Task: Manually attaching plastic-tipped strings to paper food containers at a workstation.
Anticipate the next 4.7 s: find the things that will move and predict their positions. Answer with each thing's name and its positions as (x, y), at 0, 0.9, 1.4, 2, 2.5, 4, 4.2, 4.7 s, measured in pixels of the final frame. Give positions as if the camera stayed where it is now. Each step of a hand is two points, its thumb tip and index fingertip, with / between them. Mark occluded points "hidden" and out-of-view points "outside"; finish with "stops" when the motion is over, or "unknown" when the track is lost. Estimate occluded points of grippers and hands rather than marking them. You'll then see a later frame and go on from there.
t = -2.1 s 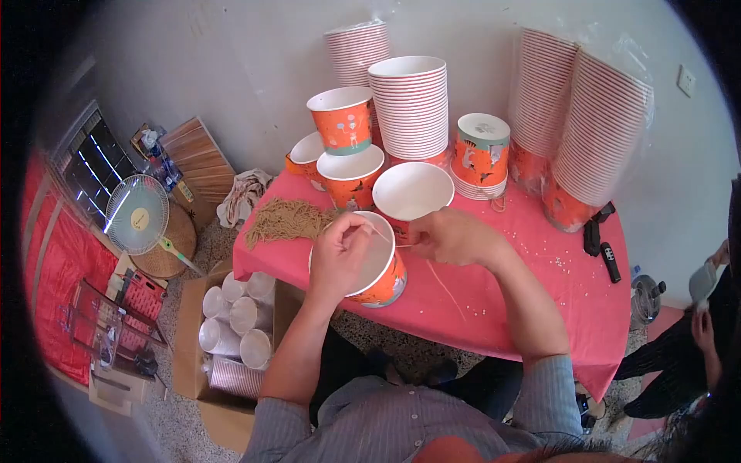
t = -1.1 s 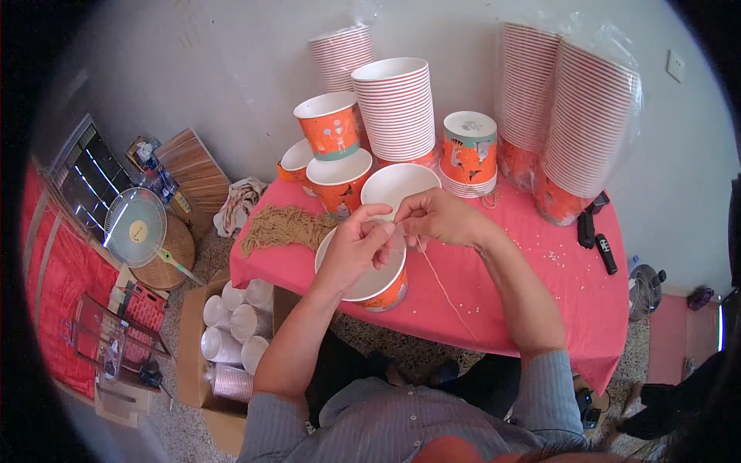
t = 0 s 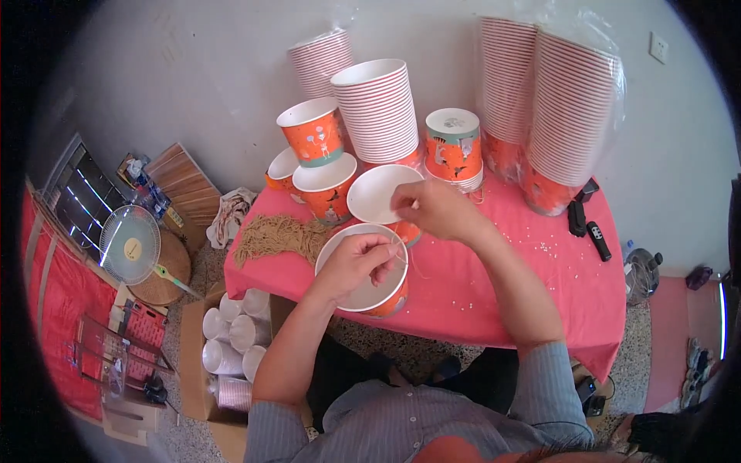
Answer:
tan plastic-tipped string: (405, 235) (413, 232) (415, 254) (416, 259) (418, 239) (410, 265) (413, 260) (406, 254)
left hand: (392, 249)/(399, 255) (395, 247)/(398, 254) (412, 255)/(415, 260) (403, 259)/(407, 264) (396, 252)/(400, 259) (394, 257)/(397, 259) (391, 254)/(398, 261) (393, 256)/(399, 268)
right hand: (402, 221)/(394, 215) (430, 227)/(431, 221) (432, 258)/(425, 251) (419, 251)/(416, 246) (436, 221)/(441, 218) (415, 257)/(407, 253) (419, 252)/(410, 248) (414, 251)/(405, 242)

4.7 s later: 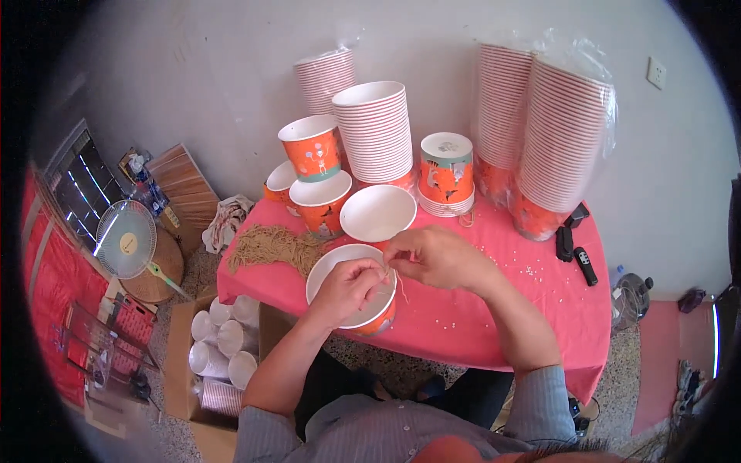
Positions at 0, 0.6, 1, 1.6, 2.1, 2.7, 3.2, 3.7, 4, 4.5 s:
right hand: (400, 269)/(392, 260) (398, 273)/(394, 265) (403, 267)/(393, 260) (401, 278)/(397, 271) (405, 273)/(397, 264) (409, 275)/(405, 267) (412, 275)/(404, 266) (405, 280)/(397, 271) (409, 275)/(400, 270) (415, 269)/(410, 265)

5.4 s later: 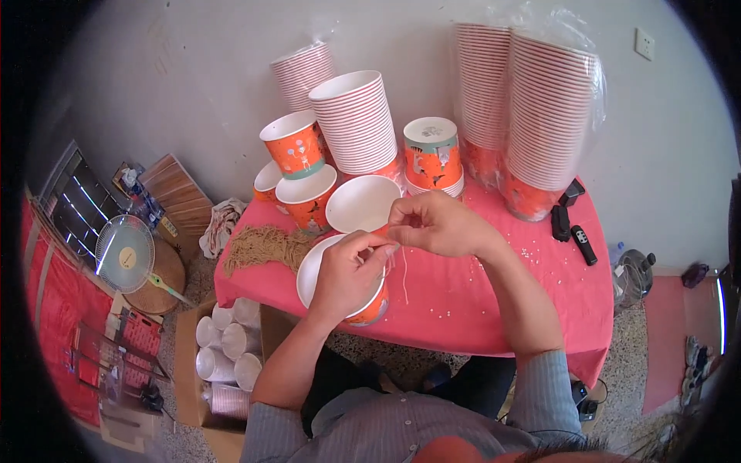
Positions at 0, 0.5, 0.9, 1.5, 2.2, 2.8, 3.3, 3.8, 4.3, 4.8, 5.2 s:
orange paper bucket: (343, 281) (343, 281) (346, 280) (366, 278) (358, 280) (357, 279) (358, 279) (359, 279) (363, 285) (375, 283) (390, 300)
tan plastic-tipped string: (401, 250) (412, 245) (406, 233) (408, 234) (435, 241) (469, 214) (478, 212) (399, 254) (357, 237) (426, 294) (440, 315)
left hand: (391, 252)/(390, 247) (385, 271)/(384, 268) (392, 269)/(392, 265) (410, 277)/(408, 278) (407, 274)/(411, 274) (410, 273)/(409, 273) (405, 274)/(407, 274) (303, 260)/(307, 252) (319, 283)/(323, 277) (333, 285)/(335, 271) (361, 301)/(353, 278)
right hand: (394, 239)/(400, 238) (416, 201)/(420, 206) (433, 167)/(431, 179) (419, 170)/(414, 180) (489, 160)/(469, 155) (596, 134)/(582, 104) (595, 122)/(583, 108) (379, 227)/(376, 226) (364, 246)/(364, 241) (381, 244)/(382, 242) (367, 263)/(366, 257)

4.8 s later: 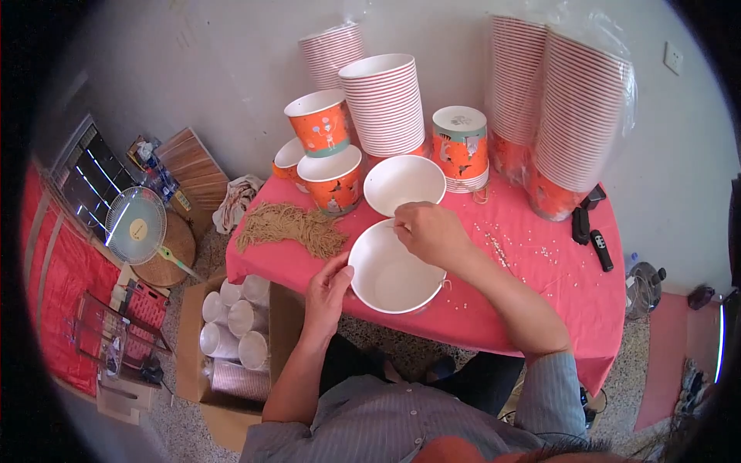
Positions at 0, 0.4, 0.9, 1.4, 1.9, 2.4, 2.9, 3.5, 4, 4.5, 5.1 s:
orange paper bucket: (397, 267) (413, 286) (419, 275) (416, 277) (413, 274) (414, 275) (425, 283) (408, 296) (408, 295) (411, 293) (414, 289)
tan plastic-tipped string: (445, 284) (459, 306) hidden hidden hidden hidden hidden (455, 312) (458, 312) (462, 308) (391, 257)
left hand: (351, 267)/(353, 253) (380, 286)/(374, 261) (406, 282)/(390, 249) (407, 288)/(398, 262) (420, 301)/(421, 283) (434, 309)/(434, 296) (426, 301)/(415, 276) (368, 279)/(361, 262) (357, 272)/(362, 266) (362, 274)/(371, 269) (363, 272)/(369, 262)
right hand: (404, 229)/(405, 227) (389, 247)/(388, 241) (399, 244)/(384, 234) (396, 250)/(384, 241) (395, 247)/(385, 243) (410, 245)/(398, 242) (408, 248)/(399, 246) (390, 260)/(384, 249) (385, 267)/(380, 264) (391, 278)/(385, 278) (395, 266)/(389, 260)

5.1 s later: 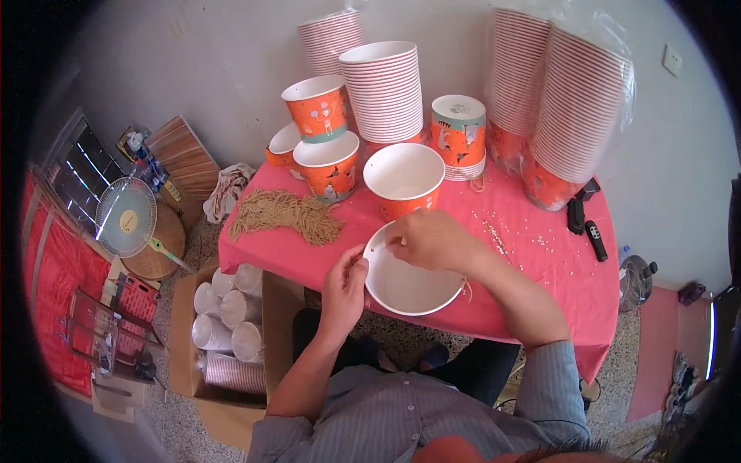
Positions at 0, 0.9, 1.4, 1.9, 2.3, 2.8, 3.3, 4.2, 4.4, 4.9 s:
orange paper bucket: (415, 275) (423, 281) (425, 274) (427, 277) (422, 278) (419, 279) (424, 274) (434, 276) stops
tan plastic-tipped string: (391, 243) (388, 251) (395, 247) (387, 248) (381, 244) (369, 248) (390, 245) (396, 251) (395, 251) (388, 247)
left hand: (363, 258)/(368, 248) (378, 268)/(382, 256) (377, 265)/(377, 250) (385, 253)/(379, 237) (374, 249)/(373, 249) (362, 245)/(355, 263) (356, 247)/(360, 252) (387, 273)/(382, 250) (386, 271)/(384, 249) (379, 255)/(382, 242)
right hand: (396, 252)/(389, 246) (399, 254)/(394, 250) (409, 250)/(409, 247) (403, 251)/(404, 245) (394, 251)/(394, 244) (390, 255)/(388, 249) (406, 248)/(406, 247) (410, 252)/(407, 250) (406, 252)/(401, 249) (402, 251)/(400, 248)

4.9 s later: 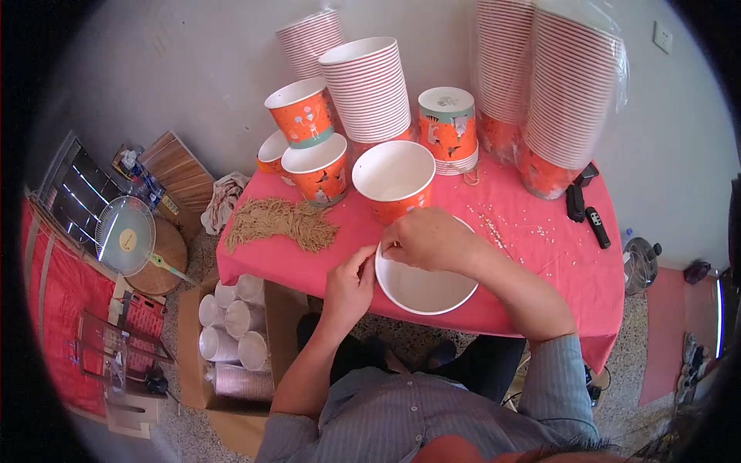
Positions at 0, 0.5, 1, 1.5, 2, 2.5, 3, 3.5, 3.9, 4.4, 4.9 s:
orange paper bucket: (426, 273) (411, 262) (418, 269) (420, 271) (427, 268) (420, 272) (423, 265) (425, 265) (430, 268) (428, 268) (425, 263)
tan plastic-tipped string: (381, 250) (370, 235) (367, 227) (377, 228) (386, 227) (383, 236) (422, 248) (392, 242) (388, 252) (381, 249) (395, 211)
left hand: (372, 258)/(375, 245) (318, 227)/(322, 224) (355, 227)/(360, 214) (372, 237)/(377, 242) (384, 253)/(388, 254) (378, 235)/(383, 242) (379, 239)/(385, 242) (379, 239)/(384, 244) (381, 251)/(384, 257) (384, 254)/(387, 255) (376, 241)/(378, 245)
right hand: (396, 253)/(394, 250) (402, 232)/(396, 221) (376, 233)/(373, 238) (399, 229)/(385, 221) (393, 211)/(392, 200) (399, 251)/(401, 244) (399, 218)/(394, 216) (417, 233)/(413, 227) (386, 243)/(379, 243) (388, 240)/(382, 236) (422, 184)/(420, 181)

